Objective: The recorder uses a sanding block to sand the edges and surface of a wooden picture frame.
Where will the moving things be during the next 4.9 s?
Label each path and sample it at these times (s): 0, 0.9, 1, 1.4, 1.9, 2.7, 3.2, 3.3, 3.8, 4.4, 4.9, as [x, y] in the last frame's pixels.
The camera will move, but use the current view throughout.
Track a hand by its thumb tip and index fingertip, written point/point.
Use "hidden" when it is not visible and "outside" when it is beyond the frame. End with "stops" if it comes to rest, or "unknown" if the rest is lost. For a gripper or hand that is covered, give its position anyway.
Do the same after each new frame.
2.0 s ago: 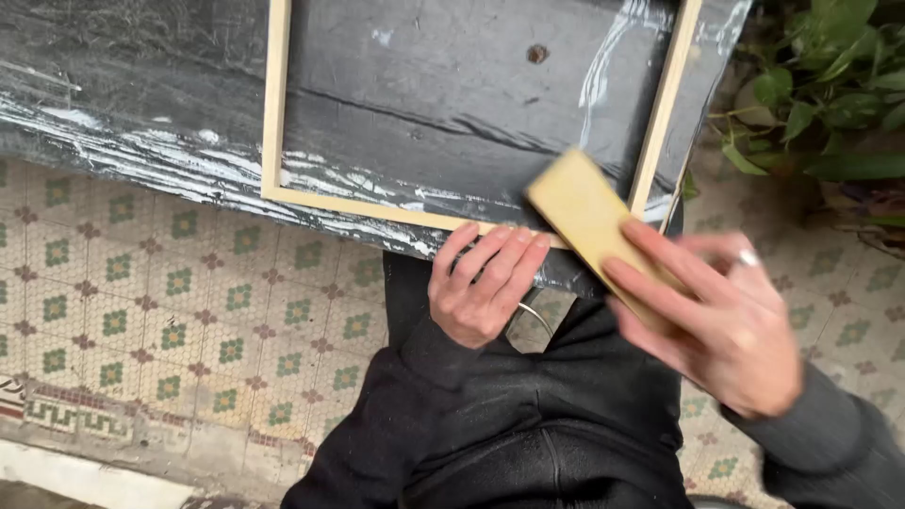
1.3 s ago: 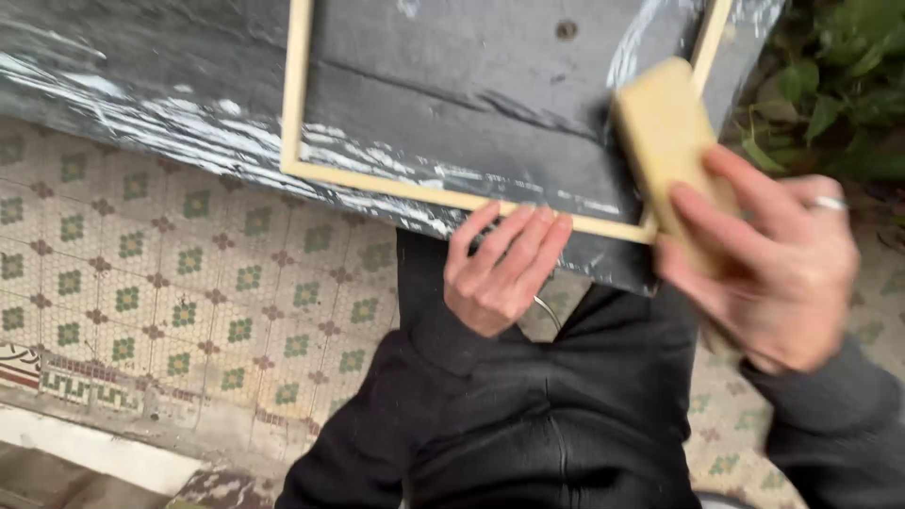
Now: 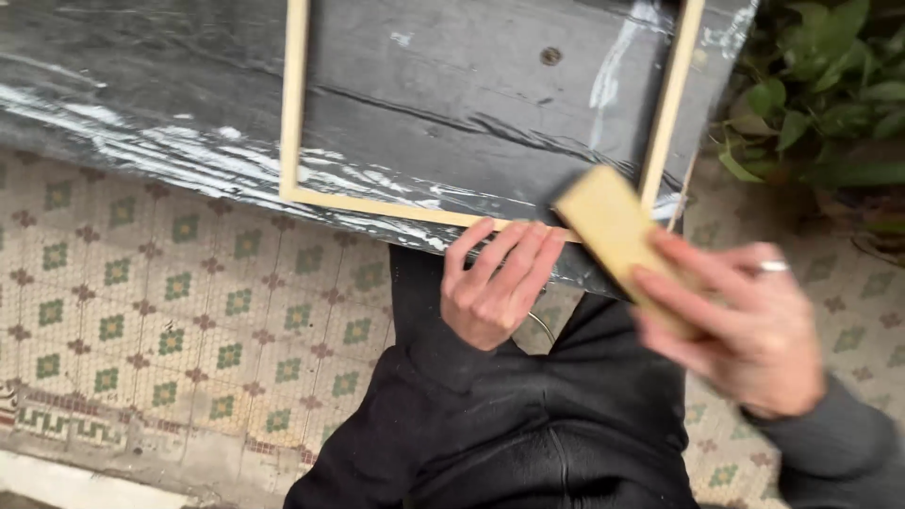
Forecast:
yellow sanding block: [643, 266] [694, 242] [667, 201] [644, 254] [632, 240] [638, 206] [674, 195] [630, 249] [642, 226] [683, 232] [688, 218]
light wooden picture frame: [485, 96] [496, 96] [502, 80] [485, 90] [488, 87] [494, 77] [495, 83] [482, 85] [488, 77] [496, 96] [495, 94]
right hand: [663, 307]/[660, 257] [676, 285]/[683, 238] [648, 264]/[655, 218] [664, 299]/[661, 249] [657, 299]/[654, 247] [649, 272]/[645, 226] [652, 269]/[649, 219] [648, 293]/[651, 247] [636, 271]/[647, 224] [646, 290]/[657, 233] [652, 274]/[660, 218]

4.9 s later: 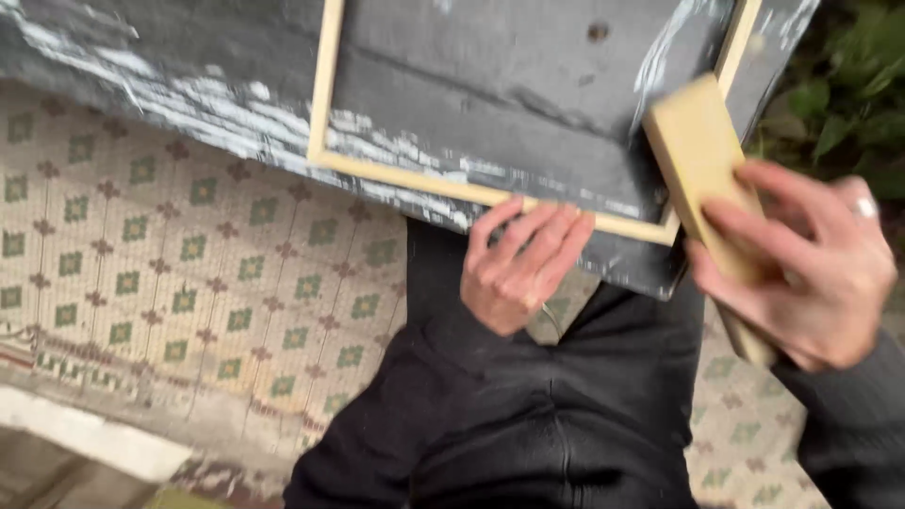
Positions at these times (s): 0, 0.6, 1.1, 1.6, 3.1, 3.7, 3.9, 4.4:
yellow sanding block: [721, 212] [697, 183] [727, 220] [687, 252] [709, 226] [723, 207] [684, 247] [651, 246]
right hand: [676, 268]/[692, 211] [667, 255]/[674, 205] [691, 275]/[702, 223] [693, 293]/[698, 243] [687, 284]/[696, 230] [684, 266]/[693, 214] [688, 295]/[697, 243] [660, 294]/[666, 240]

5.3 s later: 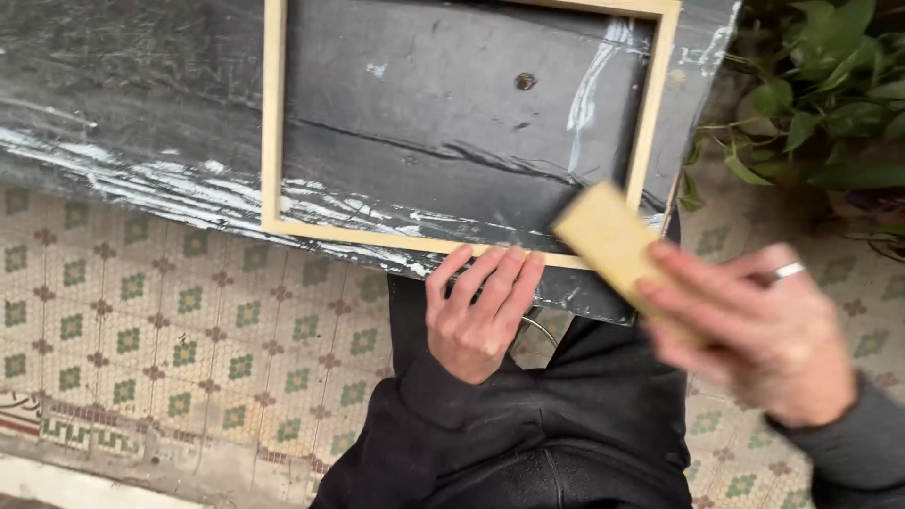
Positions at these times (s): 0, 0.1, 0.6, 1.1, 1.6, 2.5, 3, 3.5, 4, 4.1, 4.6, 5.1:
yellow sanding block: [645, 280] [672, 240] [658, 263] [800, 333] [771, 347] [798, 356] [704, 289] [648, 232] [663, 248] [613, 235] [634, 220] [666, 235]
light wooden picture frame: [461, 123] [477, 124] [463, 131] [477, 113] [477, 113] [486, 140] [480, 96] [488, 99] [489, 106] [481, 104] [496, 96] [493, 98]
left hand: [526, 280]/[538, 253] [526, 280]/[539, 252] [517, 284]/[530, 255] [581, 356]/[544, 291] [597, 350]/[590, 304] [642, 221]/[634, 166] [500, 301]/[512, 254] [552, 289]/[545, 258] stops
right hand: [661, 321]/[665, 273] [641, 305]/[645, 252] [647, 319]/[644, 270] [783, 386]/[803, 352] [761, 391]/[788, 361] [794, 389]/[828, 330] [692, 332]/[712, 273] [626, 289]/[621, 238] [642, 294]/[633, 246] [619, 298]/[615, 251] [627, 283]/[621, 241] [637, 290]/[632, 237]

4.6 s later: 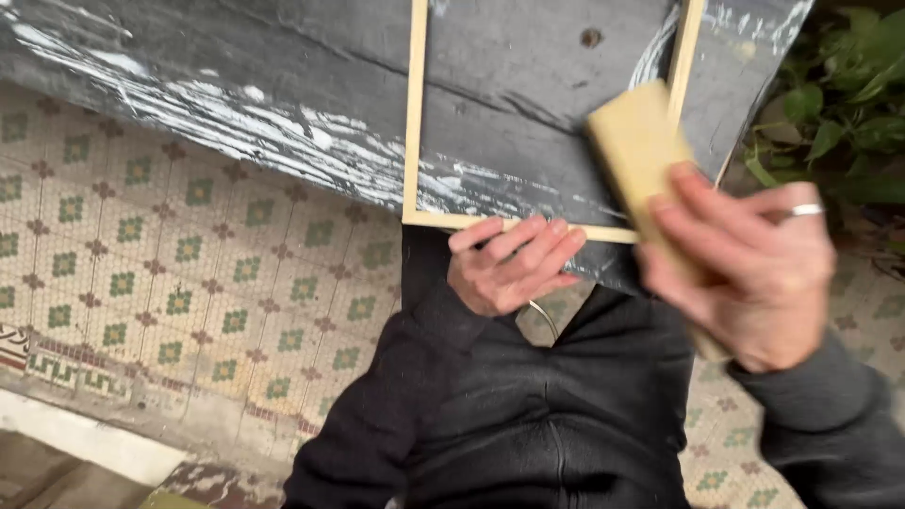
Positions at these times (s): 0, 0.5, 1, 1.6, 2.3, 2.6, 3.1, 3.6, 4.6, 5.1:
yellow sanding block: [665, 205] [699, 220] [667, 254] [693, 234] [618, 251] [628, 263] [638, 228] [684, 207] [687, 255] [641, 262]
light wooden picture frame: [544, 64] [543, 64] [530, 72] [547, 73] [522, 74] [524, 75] [530, 70] [547, 62] [538, 73] [534, 74]
right hand: [649, 269]/[651, 225] [661, 275]/[667, 219] [672, 297]/[672, 244] [660, 279]/[665, 223] [636, 297]/[643, 250] [645, 307]/[650, 254] [637, 292]/[638, 237] [662, 277]/[661, 221] [681, 298]/[694, 243] [650, 305]/[660, 249]

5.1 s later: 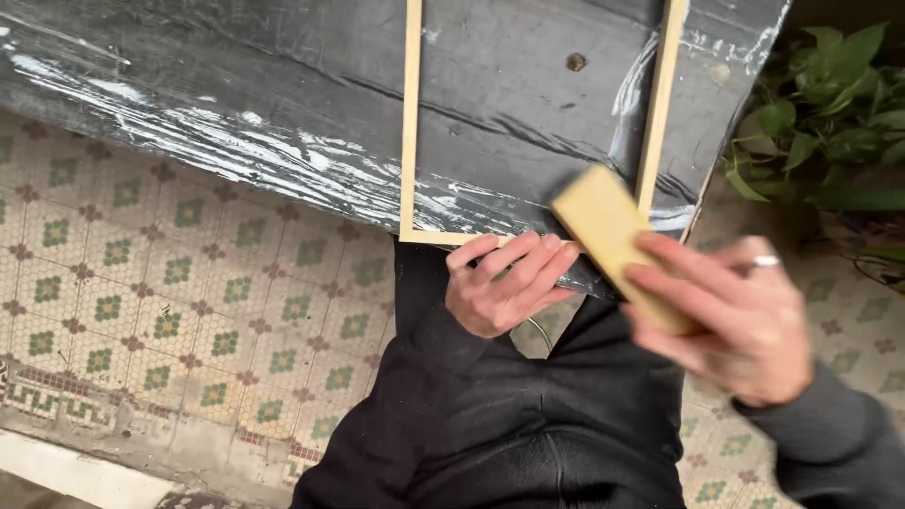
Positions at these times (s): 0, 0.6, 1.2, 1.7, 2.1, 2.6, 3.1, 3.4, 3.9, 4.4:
yellow sanding block: [641, 266] [670, 259] [692, 246] [656, 264] [662, 204] [686, 223] [674, 262] [700, 245] [669, 257] [635, 283]
light wooden picture frame: [534, 85] [536, 83] [548, 86] [535, 75] [541, 71] [541, 78] [541, 90] [552, 102] [534, 89] [522, 100]
left hand: [571, 277]/[572, 245] [572, 279]/[572, 245] [576, 281]/[576, 247] [574, 278]/[567, 247] [575, 287]/[571, 255] [571, 282]/[565, 249] [573, 284]/[567, 256] [574, 296]/[569, 264] [564, 289]/[552, 259] [562, 292]/[549, 261]
right hand: [650, 307]/[659, 253] [663, 299]/[670, 248] [662, 291]/[670, 239] [663, 304]/[666, 254] [646, 276]/[650, 226] [659, 282]/[666, 227] [673, 308]/[675, 258] [673, 313]/[670, 267] [664, 305]/[662, 254] [650, 313]/[650, 264]

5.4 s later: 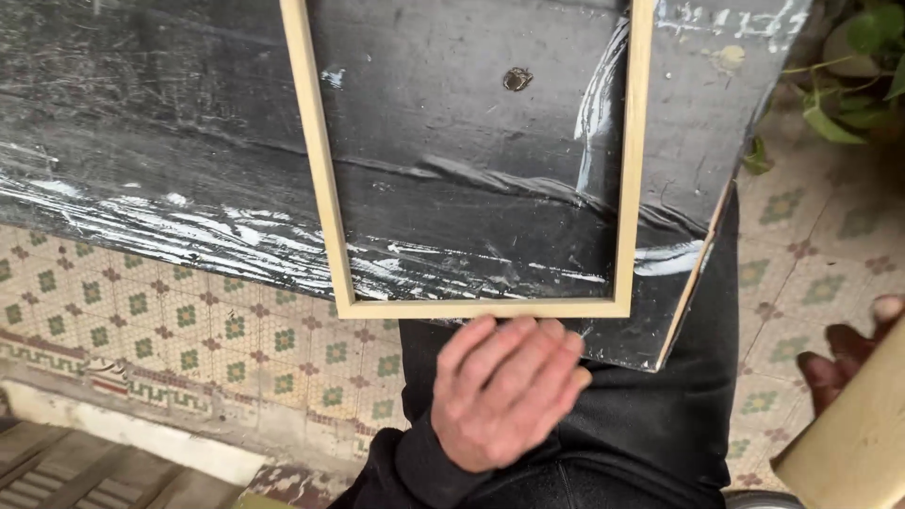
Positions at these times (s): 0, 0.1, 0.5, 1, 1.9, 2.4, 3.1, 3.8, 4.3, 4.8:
yellow sanding block: [855, 431] [842, 429] [823, 434] outside outside outside outside [694, 157] outside outside
light wooden picture frame: [472, 113] [472, 113] [470, 107] [489, 186] [541, 111] [538, 95] [534, 120] [539, 118] [555, 102] [543, 82]
left hand: [581, 373]/[569, 340] [598, 387]/[594, 355] [642, 401]/[629, 331] [525, 445]/[519, 397] outside outside outside outside outside outside
right hand: [863, 354]/[868, 325] [829, 356]/[833, 327] [870, 364]/[830, 350] [891, 461]/outside [673, 25]/outside [672, 20]/outside [648, 47]/outside [647, 194]/[671, 96] [692, 2]/outside [682, 37]/outside

